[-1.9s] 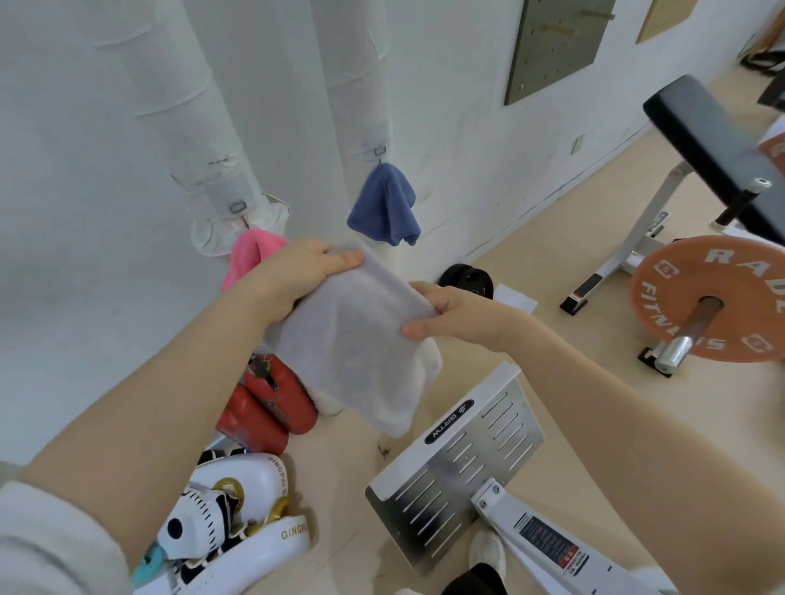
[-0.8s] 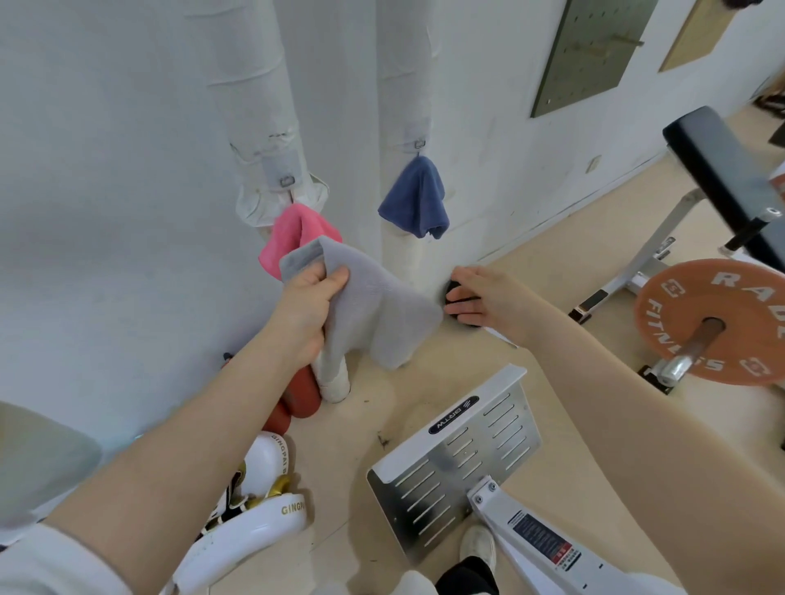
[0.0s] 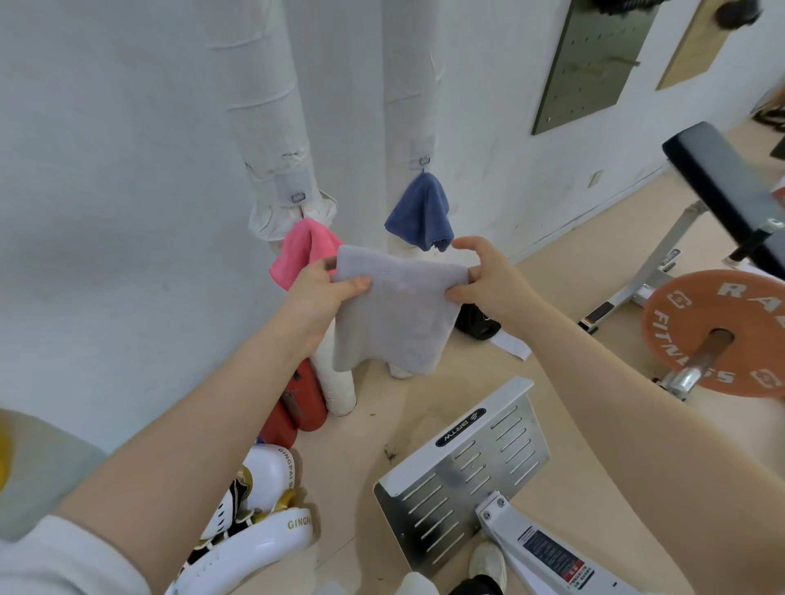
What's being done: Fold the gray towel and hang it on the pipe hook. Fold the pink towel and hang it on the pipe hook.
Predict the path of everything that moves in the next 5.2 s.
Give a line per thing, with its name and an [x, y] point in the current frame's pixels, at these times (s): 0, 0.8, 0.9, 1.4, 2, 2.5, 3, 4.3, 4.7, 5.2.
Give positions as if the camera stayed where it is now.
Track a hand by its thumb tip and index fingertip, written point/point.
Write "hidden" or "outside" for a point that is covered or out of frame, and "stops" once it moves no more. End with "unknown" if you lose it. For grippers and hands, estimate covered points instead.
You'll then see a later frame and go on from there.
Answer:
gray towel: [395, 307] [404, 310] [399, 314] [413, 304] [430, 346] [521, 224] [514, 108] outside outside outside
left hand: [368, 276]/[356, 260] [340, 240]/[360, 258] [337, 247]/[369, 269] [391, 297]/[410, 290] [413, 333]/[417, 306] [491, 199]/[498, 215] [502, 62]/[483, 57] outside outside [492, 114]/[495, 88]
right hand: [449, 292]/[449, 248] [454, 239]/[441, 254] [449, 248]/[439, 261] [439, 294]/[427, 282] [483, 298]/[452, 296] [487, 166]/[473, 184] [495, 50]/[470, 60] unknown

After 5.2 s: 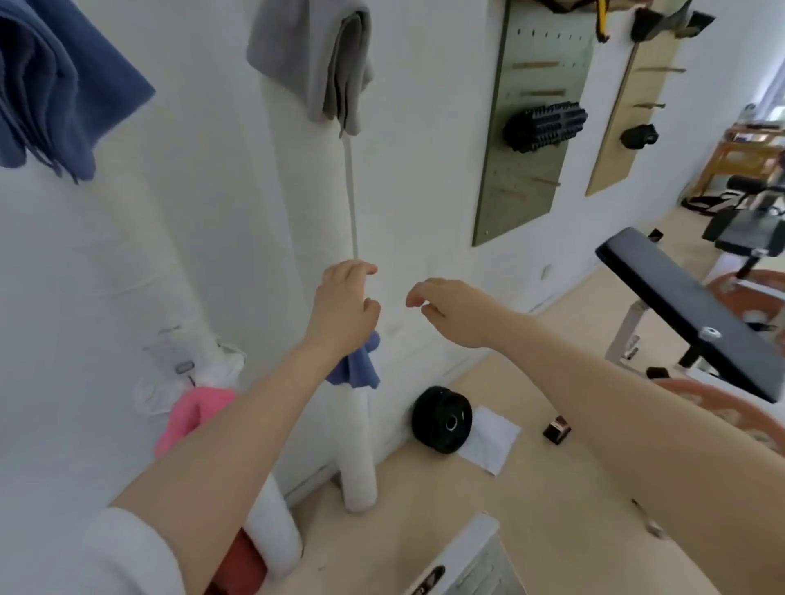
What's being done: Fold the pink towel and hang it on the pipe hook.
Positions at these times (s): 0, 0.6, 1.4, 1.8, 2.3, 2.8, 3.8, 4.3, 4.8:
left hand: [364, 297]/[370, 267] outside unknown
right hand: [427, 301]/[409, 300] outside unknown

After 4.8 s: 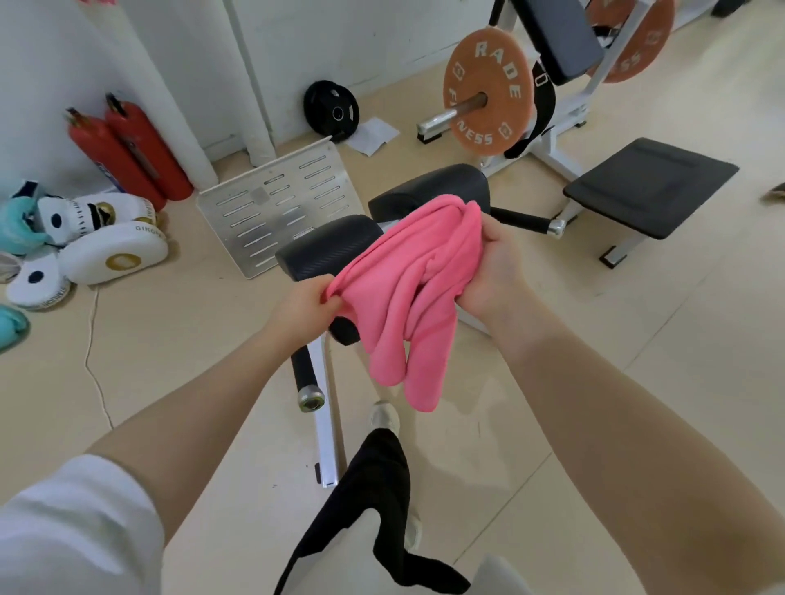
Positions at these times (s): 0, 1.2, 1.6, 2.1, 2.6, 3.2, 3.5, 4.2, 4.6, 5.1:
pink towel: [411, 288] [444, 188] [466, 198] [511, 204] [515, 213] [499, 202] [480, 214] [468, 222] [435, 243] [382, 284]
left hand: [331, 297]/[331, 306] [441, 120]/[449, 109] [444, 135]/[458, 136] [514, 135]/[545, 124] [539, 133]/[562, 126] [483, 112]/[499, 111] [479, 123]/[495, 138] [471, 168]/[462, 186] [379, 188]/[395, 203] [303, 258]/[315, 252]
right hand: [461, 208]/[430, 217] [478, 113]/[463, 96] [501, 130]/[511, 129] [505, 133]/[506, 132] [513, 142]/[527, 146] [556, 179]/[549, 194] [533, 147]/[543, 162] [525, 155]/[545, 160] [501, 176]/[502, 178] [433, 214]/[446, 205]

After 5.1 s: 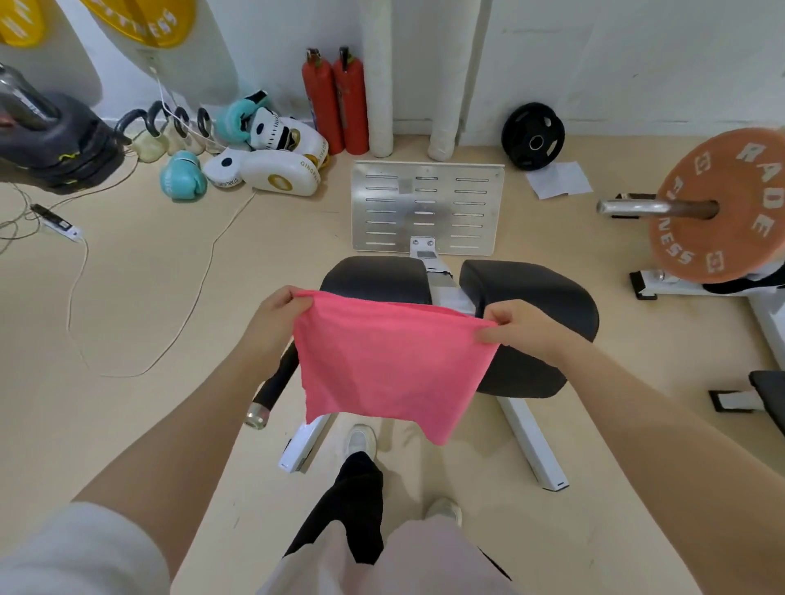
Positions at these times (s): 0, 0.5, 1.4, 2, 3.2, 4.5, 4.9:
pink towel: [390, 361] [367, 313] [370, 299] [369, 295] [390, 316] [412, 328] [456, 431]
left hand: [308, 300]/[317, 303] [314, 254]/[321, 253] [322, 238]/[321, 239] [318, 232]/[322, 230] [415, 274]/[415, 273] [433, 273]/[428, 278] [464, 356]/[474, 363]
right hand: [481, 335]/[498, 336] [467, 280]/[479, 294] [463, 260]/[471, 274] [443, 260]/[436, 260] [441, 267]/[447, 282] [430, 287]/[433, 302] [456, 380]/[452, 395]

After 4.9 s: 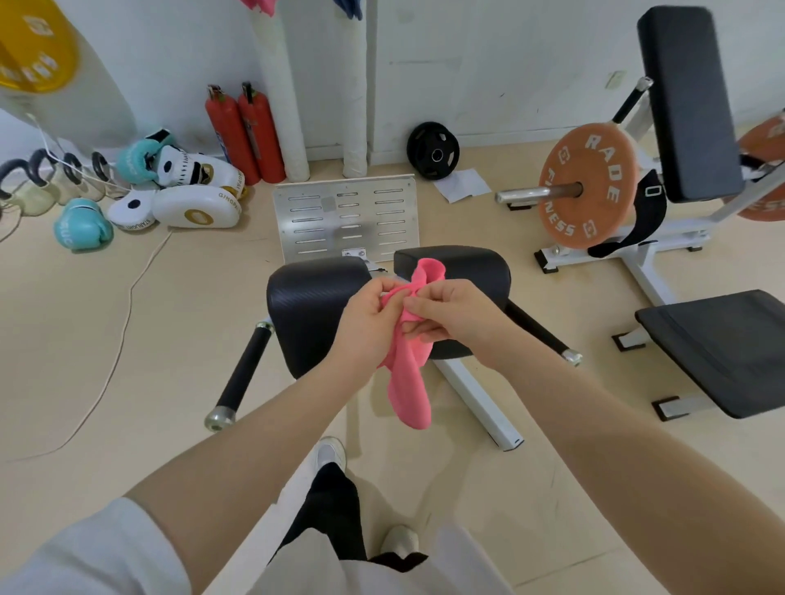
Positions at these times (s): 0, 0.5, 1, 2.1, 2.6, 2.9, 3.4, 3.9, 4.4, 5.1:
pink towel: [411, 347] [441, 408] [431, 379] [336, 190] [328, 255] [332, 291] [334, 294] [332, 296] [326, 282] [333, 290]
left hand: [406, 287]/[414, 290] [435, 338]/[455, 324] [384, 309]/[420, 317] [280, 106]/[293, 98] [295, 255]/[296, 253] [309, 311]/[316, 314] [302, 255]/[295, 259] [299, 263]/[303, 262] [287, 255]/[287, 258] [306, 273]/[299, 287]
right hand: [403, 305]/[402, 317] [440, 346]/[443, 346] [486, 374]/[495, 379] [387, 118]/[374, 118] [372, 269]/[364, 269] [373, 331]/[368, 327] [341, 298]/[344, 300] [306, 250]/[314, 262] [295, 258]/[295, 262] [368, 285]/[374, 284]

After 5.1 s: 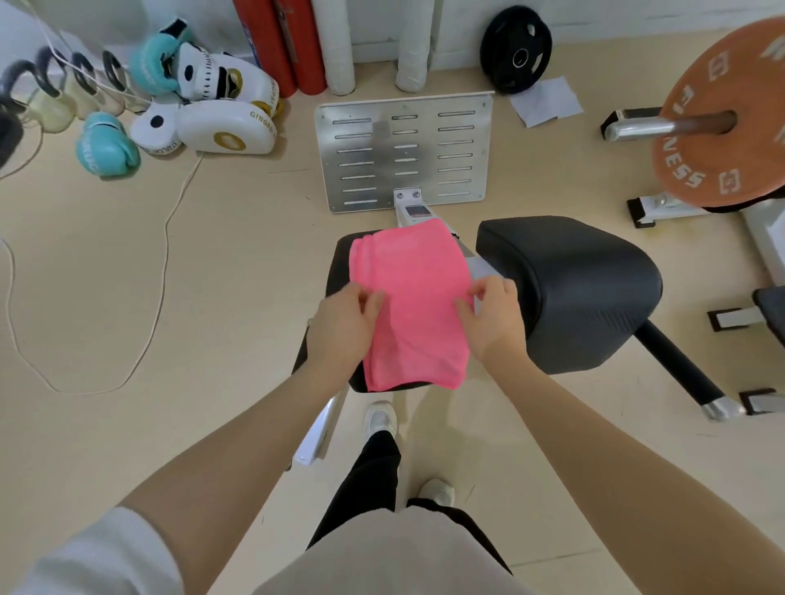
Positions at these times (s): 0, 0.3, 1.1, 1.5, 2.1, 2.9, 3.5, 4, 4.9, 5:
pink towel: [413, 307] [409, 315] [404, 336] [403, 348] [404, 266] [404, 263] [411, 268] [448, 312] [79, 208] outside
left hand: [379, 287]/[367, 300] [360, 317]/[358, 327] [385, 373]/[383, 364] [364, 357]/[388, 354] [389, 257]/[375, 283] [422, 273]/[407, 254] [413, 270]/[390, 234] [416, 224]/[425, 232] outside outside
right hand: [461, 301]/[468, 297] [465, 327]/[464, 331] [463, 361]/[459, 353] [456, 369]/[445, 357] [439, 233]/[453, 247] [417, 234]/[414, 216] [439, 256]/[446, 256] [465, 280]/[437, 225] outside outside

